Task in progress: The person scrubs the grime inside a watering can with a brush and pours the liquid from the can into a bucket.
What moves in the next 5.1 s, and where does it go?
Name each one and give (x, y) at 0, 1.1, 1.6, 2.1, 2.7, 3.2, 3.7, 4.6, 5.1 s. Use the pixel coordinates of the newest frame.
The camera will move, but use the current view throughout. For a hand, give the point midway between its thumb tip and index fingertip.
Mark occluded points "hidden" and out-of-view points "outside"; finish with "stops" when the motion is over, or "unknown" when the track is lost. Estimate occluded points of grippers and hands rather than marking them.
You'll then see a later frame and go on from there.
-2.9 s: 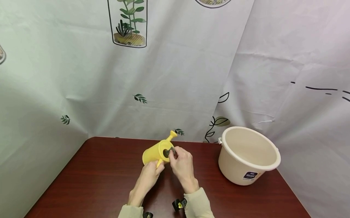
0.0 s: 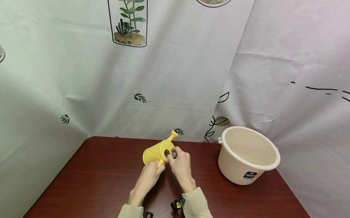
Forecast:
right hand: (169, 154) (168, 152) (167, 152) (168, 151) (170, 152) (173, 151) (174, 150) (176, 149) (177, 149)

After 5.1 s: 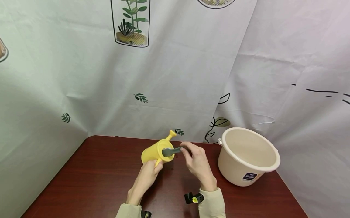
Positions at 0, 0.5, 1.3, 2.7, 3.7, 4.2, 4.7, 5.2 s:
gray-green scrub brush: (174, 151) (175, 151) (177, 150) (181, 149) (194, 149) (190, 149) (188, 154) (187, 156)
right hand: (177, 149) (179, 149) (182, 149) (187, 148) (197, 150) (190, 155) (187, 160) (186, 166)

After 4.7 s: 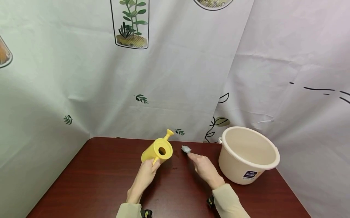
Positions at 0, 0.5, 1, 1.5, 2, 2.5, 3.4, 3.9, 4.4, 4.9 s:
yellow watering can: (157, 151) (157, 152) (156, 151) (156, 151) (156, 152) (159, 150) (164, 142) (168, 135) (174, 136) (183, 133)
left hand: (154, 167) (152, 167) (152, 167) (150, 166) (151, 166) (153, 165) (158, 157) (163, 151) (169, 151) (180, 148)
right hand: (188, 160) (187, 165) (185, 170) (185, 173) (189, 167) (224, 154) (277, 149) (279, 152) (276, 153) (274, 155)

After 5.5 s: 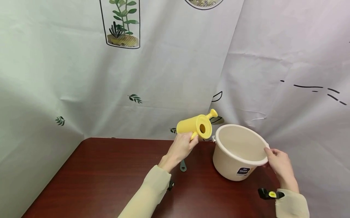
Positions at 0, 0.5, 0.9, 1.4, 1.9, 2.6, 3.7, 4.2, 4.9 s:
yellow watering can: (194, 127) (206, 124) (212, 124) (219, 125) (221, 124) (226, 125) (232, 125) (235, 124) (238, 125)
left hand: (191, 142) (205, 139) (212, 139) (219, 140) (221, 141) (227, 142) (229, 140) (228, 138) (229, 136)

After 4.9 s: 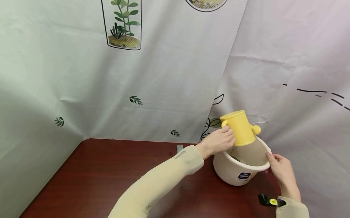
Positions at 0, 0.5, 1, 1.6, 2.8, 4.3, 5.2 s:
yellow watering can: (239, 128) (248, 131) (248, 130) (250, 128) (251, 127) (250, 129) (247, 128)
left hand: (230, 140) (234, 141) (234, 138) (233, 137) (231, 132) stops

